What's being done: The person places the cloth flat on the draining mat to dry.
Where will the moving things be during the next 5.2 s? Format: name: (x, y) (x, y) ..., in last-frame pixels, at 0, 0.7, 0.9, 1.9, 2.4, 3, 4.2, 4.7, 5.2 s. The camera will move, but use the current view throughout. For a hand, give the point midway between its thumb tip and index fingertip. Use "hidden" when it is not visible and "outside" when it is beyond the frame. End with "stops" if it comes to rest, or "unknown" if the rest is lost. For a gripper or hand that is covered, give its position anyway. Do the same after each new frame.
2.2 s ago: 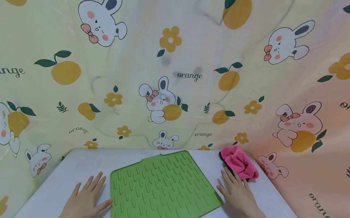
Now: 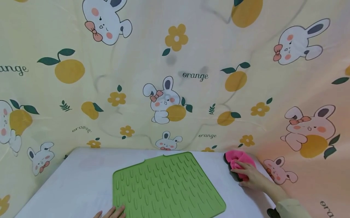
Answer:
pink cloth with black trim: (239, 162) (238, 163) (238, 163) (228, 165) (202, 153) (173, 167) (176, 185) (177, 192) (177, 192)
left hand: outside outside outside outside outside outside outside (142, 203) (157, 173)
right hand: (238, 177) (239, 175) (239, 172) (232, 155) (212, 147) (182, 164) (168, 204) (177, 191) (194, 167)

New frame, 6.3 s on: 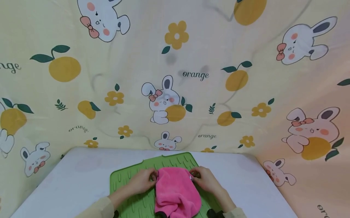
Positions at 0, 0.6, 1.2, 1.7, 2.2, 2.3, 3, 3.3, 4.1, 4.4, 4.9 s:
pink cloth with black trim: (177, 191) (176, 192) (173, 189) (165, 188) (165, 189) (165, 189) (165, 190) (165, 190) (163, 188) stops
left hand: (161, 179) (159, 178) (148, 170) (139, 166) (140, 170) (140, 171) (143, 174) (149, 184) (166, 217) outside (162, 215)
right hand: (193, 175) (195, 172) (194, 163) (188, 158) (187, 161) (187, 161) (192, 162) (192, 172) (183, 213) (182, 215) (185, 212)

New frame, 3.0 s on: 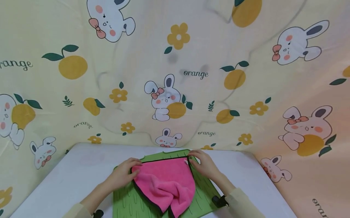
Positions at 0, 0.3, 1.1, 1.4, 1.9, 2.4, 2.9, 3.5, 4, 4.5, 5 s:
left hand: (145, 168) (151, 178) (167, 208) (166, 209) (164, 206) (156, 199) (151, 198) (154, 200) (158, 204) (158, 209) (157, 211)
right hand: (192, 158) (192, 167) (183, 204) (182, 206) (185, 203) (193, 186) (193, 181) (193, 180) (194, 188) (189, 203) (187, 205)

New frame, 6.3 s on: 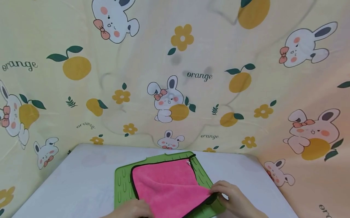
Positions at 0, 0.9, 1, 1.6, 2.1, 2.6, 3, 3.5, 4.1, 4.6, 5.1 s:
left hand: outside (153, 204) (152, 197) (141, 169) (138, 171) (140, 175) (140, 174) (138, 172) (138, 173) (139, 170) (138, 168)
right hand: (217, 194) (212, 191) (209, 186) (196, 173) (194, 176) (193, 176) (194, 174) (195, 169) stops

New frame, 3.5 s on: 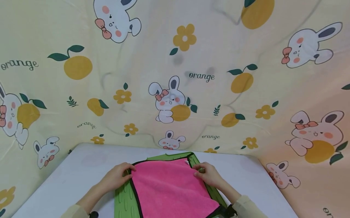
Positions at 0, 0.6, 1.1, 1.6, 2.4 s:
left hand: (138, 172) (138, 173) (139, 170) (138, 169) (150, 197)
right hand: (196, 170) (195, 170) (196, 169) (197, 171) (207, 188)

